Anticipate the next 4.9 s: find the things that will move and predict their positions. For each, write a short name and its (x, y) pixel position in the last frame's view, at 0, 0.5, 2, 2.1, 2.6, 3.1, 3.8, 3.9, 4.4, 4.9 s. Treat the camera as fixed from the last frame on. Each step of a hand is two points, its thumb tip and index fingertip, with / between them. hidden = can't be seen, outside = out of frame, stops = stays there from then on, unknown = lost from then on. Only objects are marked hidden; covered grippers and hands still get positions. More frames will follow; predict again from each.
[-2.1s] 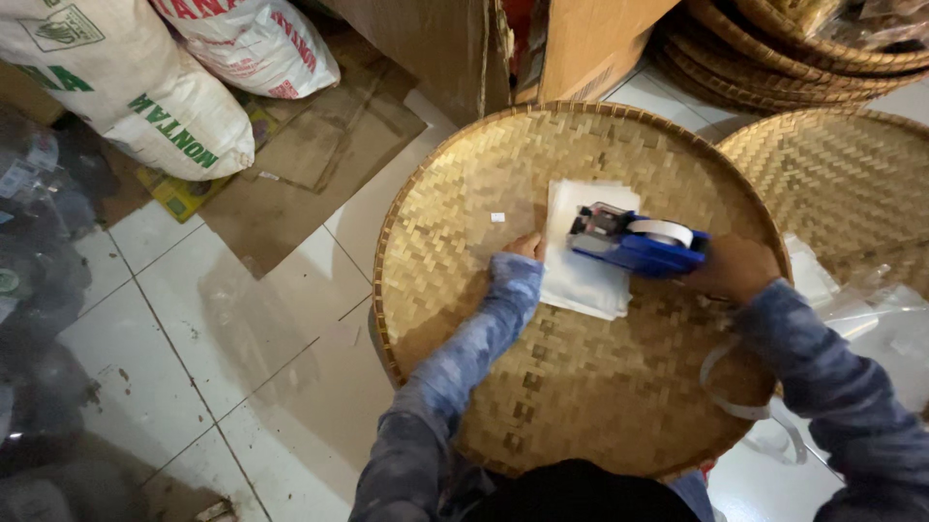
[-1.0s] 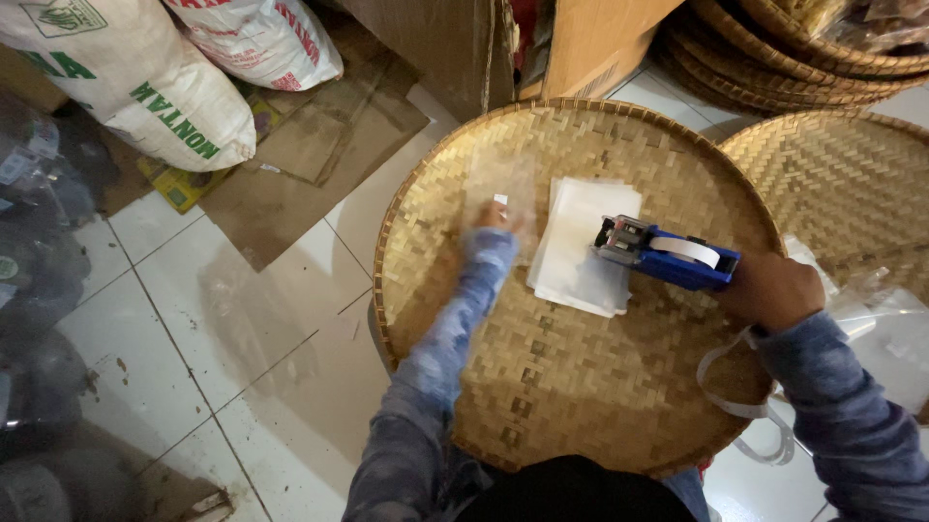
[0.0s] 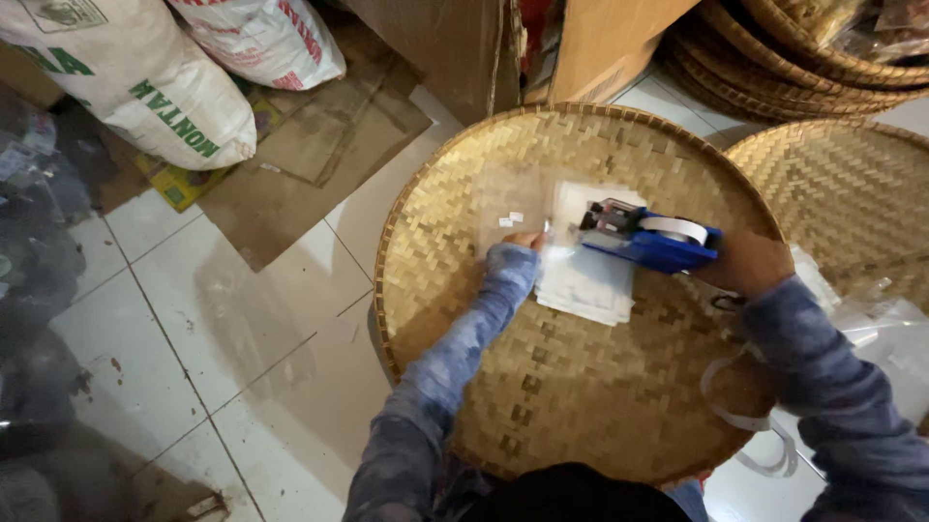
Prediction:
clear plastic bag: (586, 249) (507, 199) (512, 211) (512, 211) hidden hidden hidden hidden hidden hidden
clear plastic bag: hidden (586, 253) (577, 225) (569, 227) (484, 208) (510, 215) (510, 215) (510, 215) hidden hidden
clear plastic bag: hidden hidden hidden hidden (589, 251) (589, 251) (589, 253) (589, 251) (532, 200) (517, 218)
left hand: (548, 235)/(540, 242) (478, 202)/(467, 196) (543, 232)/(540, 230) (536, 226)/(533, 223) (456, 200)/(445, 193) (553, 252)/(534, 252) (554, 249)/(537, 245) (555, 247)/(538, 243) (510, 217)/(500, 217) (499, 204)/(492, 195)
right hand: (685, 271)/(704, 250) (699, 285)/(722, 268) (694, 286)/(713, 267) (693, 286)/(713, 268) (691, 288)/(713, 270) (696, 288)/(719, 273) (683, 270)/(700, 252) (696, 276)/(715, 256) (706, 293)/(713, 265) (689, 269)/(722, 239)

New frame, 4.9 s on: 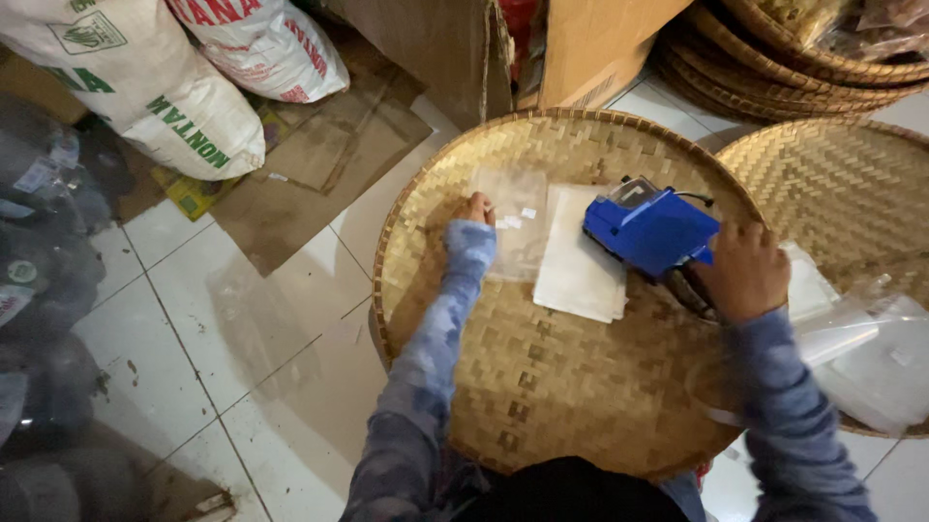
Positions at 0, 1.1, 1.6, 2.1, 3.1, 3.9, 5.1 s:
blue price label gun: (653, 236) (639, 245) (639, 245) (639, 245) (639, 245) (631, 232) (642, 230)
left hand: (494, 207)/(487, 199) (516, 127)/(521, 143) (797, 391)/(790, 370) (696, 363)/(703, 354) (515, 249)/(507, 206) (554, 244)/(541, 245) (548, 233)/(539, 237)
right hand: (679, 267)/(711, 237) (535, 435)/(514, 424) outside (702, 162)/(716, 134) (682, 252)/(716, 238) (650, 275)/(677, 256) (685, 266)/(695, 242)

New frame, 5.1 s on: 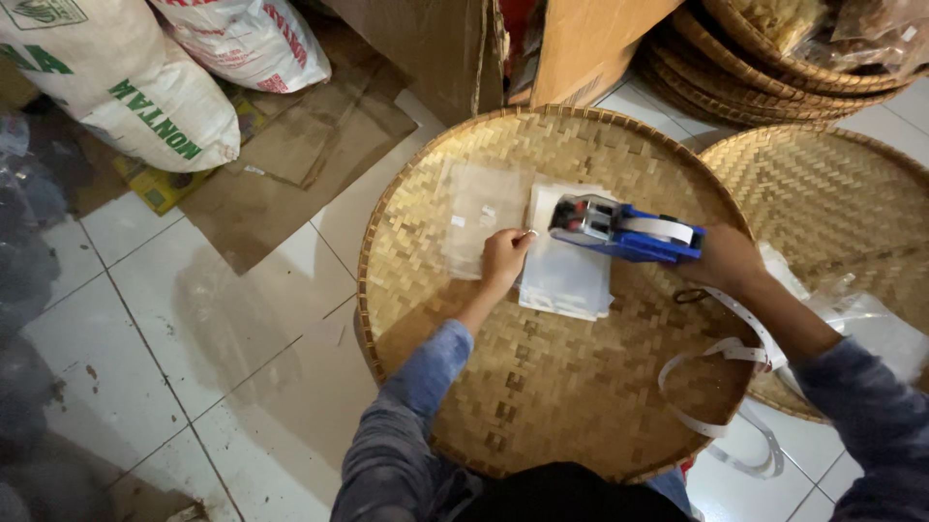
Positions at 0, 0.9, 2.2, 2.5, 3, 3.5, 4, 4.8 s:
clear plastic bag: (568, 249) (488, 216) (485, 223) (485, 223) hidden hidden hidden hidden
clear plastic bag: hidden (568, 252) (568, 252) (567, 251) (487, 223) (485, 221) (485, 221) hidden
clear plastic bag: hidden hidden hidden hidden (568, 251) (568, 251) (566, 251) (488, 223)
left hand: (535, 233)/(526, 237) (467, 205)/(461, 211) (528, 237)/(522, 242) (526, 234)/(519, 242) (443, 218)/(437, 209) (540, 250)/(522, 252) (534, 244)/(520, 250) (529, 240)/(499, 230)
right hand: (668, 267)/(677, 244) (677, 272)/(695, 250) (659, 254)/(674, 233) (667, 260)/(681, 239) (682, 269)/(697, 247) (676, 265)/(688, 245) (653, 254)/(671, 236) (681, 269)/(698, 251)

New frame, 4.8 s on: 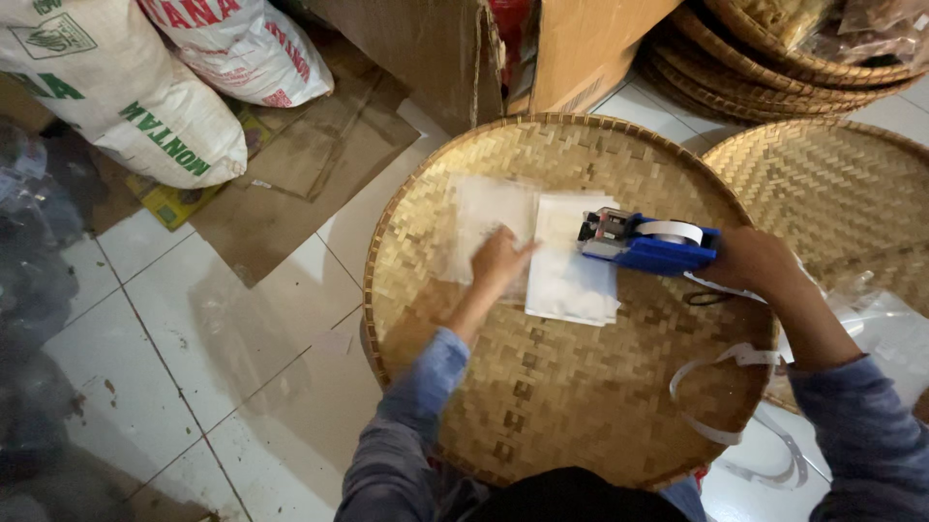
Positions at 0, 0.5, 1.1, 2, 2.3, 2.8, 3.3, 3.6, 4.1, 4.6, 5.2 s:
blue price label gun: (649, 244) (641, 230) (665, 243) (678, 241) (661, 233) (630, 254) (674, 259) (685, 259) (711, 254) (737, 260) (738, 260)
clear plastic bag: (572, 258) (572, 257) (576, 259) (558, 234) (494, 224) (489, 232) (489, 232) hidden hidden hidden hidden
clear plastic bag: hidden hidden hidden hidden (577, 260) (578, 261) (579, 256) (559, 248) (496, 242) (489, 239) (474, 232)
left hand: (534, 247)/(503, 238) (542, 252)/(530, 256) (552, 264)/(534, 266) (517, 225)/(515, 224) (460, 209)/(444, 201) (556, 270)/(535, 268) (540, 240)/(536, 245) (521, 224)/(519, 229) (471, 215)/(460, 224) (527, 261)/(531, 234) (524, 263)/(519, 229)
right hand: (690, 274)/(708, 255) (677, 266)/(699, 245) (712, 270)/(732, 250) (724, 272)/(749, 256) (699, 278)/(723, 256) (677, 285)/(696, 267) (726, 298)/(748, 281) (732, 298)/(757, 282) (750, 304)/(785, 287) (769, 311)/(804, 304) (775, 310)/(804, 303)

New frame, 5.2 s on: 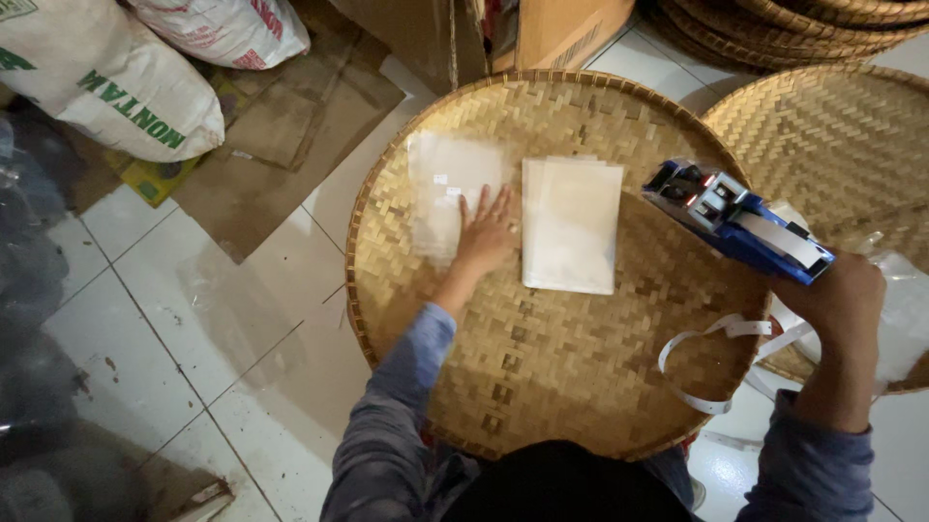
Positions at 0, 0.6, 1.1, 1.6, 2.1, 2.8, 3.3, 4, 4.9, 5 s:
blue price label gun: (736, 222) (720, 213) (624, 198) (648, 217) (640, 219) (644, 219) (621, 198) (651, 216) (647, 195) (642, 191)
clear plastic bag: (572, 226) (572, 226) (568, 222) (568, 209) (513, 166) (462, 197) (462, 197) hidden hidden hidden
clear plastic bag: hidden hidden hidden hidden (567, 228) (567, 228) (566, 228) (466, 197) stops
left hand: (514, 230)/(509, 194) (542, 230)/(521, 230) (533, 217)/(521, 229) (528, 210)/(521, 218) (474, 179)/(466, 187) (535, 233)/(514, 226) (531, 231)/(516, 232) (457, 197)/(428, 181) (523, 220)/(515, 225) (522, 219)/(515, 224)
right hand: (770, 274)/(801, 266) (753, 266)/(789, 252) (657, 235)/(678, 211) (684, 250)/(709, 235) (673, 251)/(701, 239) (678, 254)/(707, 241) (659, 238)/(687, 216) (687, 252)/(711, 227) (676, 238)/(703, 214) (671, 237)/(700, 211)

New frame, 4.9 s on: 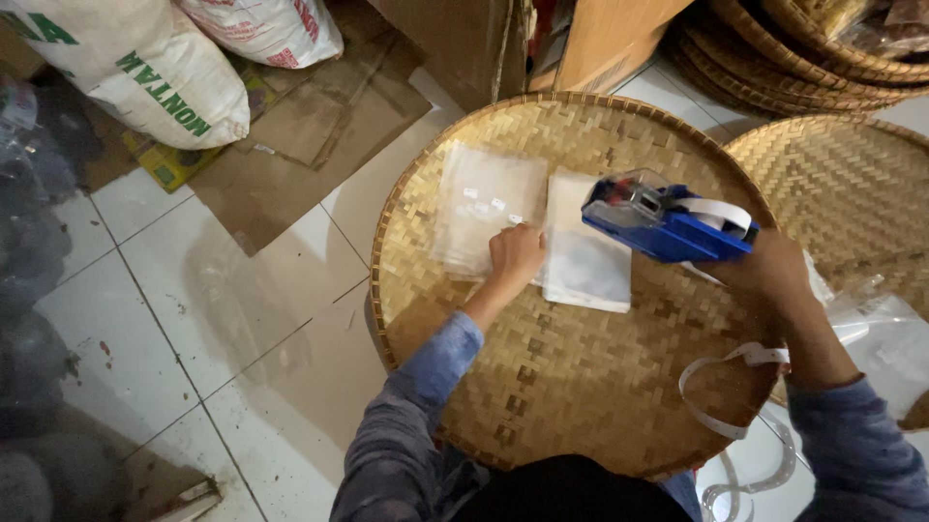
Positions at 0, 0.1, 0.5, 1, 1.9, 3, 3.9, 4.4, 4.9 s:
blue price label gun: (669, 222) (664, 218) (642, 234) (670, 248) (669, 249) (668, 250) (637, 238) (668, 245) (666, 247)
clear plastic bag: (589, 244) (589, 244) (587, 245) (580, 243) (493, 214) (492, 210) (492, 210) hidden hidden
clear plastic bag: hidden hidden hidden hidden (588, 243) (588, 243) (587, 244) (499, 215) (491, 210)
left hand: (543, 237)/(534, 241) (543, 236)/(535, 240) (541, 237)/(534, 245) (541, 231)/(534, 231) (459, 199)/(438, 187) (538, 227)/(521, 217) (558, 241)/(542, 243) (490, 214)/(479, 216) (521, 212)/(494, 204)
right hand: (697, 265)/(722, 244) (691, 263)/(719, 241) (676, 270)/(702, 252) (699, 286)/(727, 277) (696, 292)/(730, 278) (697, 291)/(725, 275) (678, 272)/(705, 254) (703, 284)/(737, 270) (703, 286)/(727, 269)

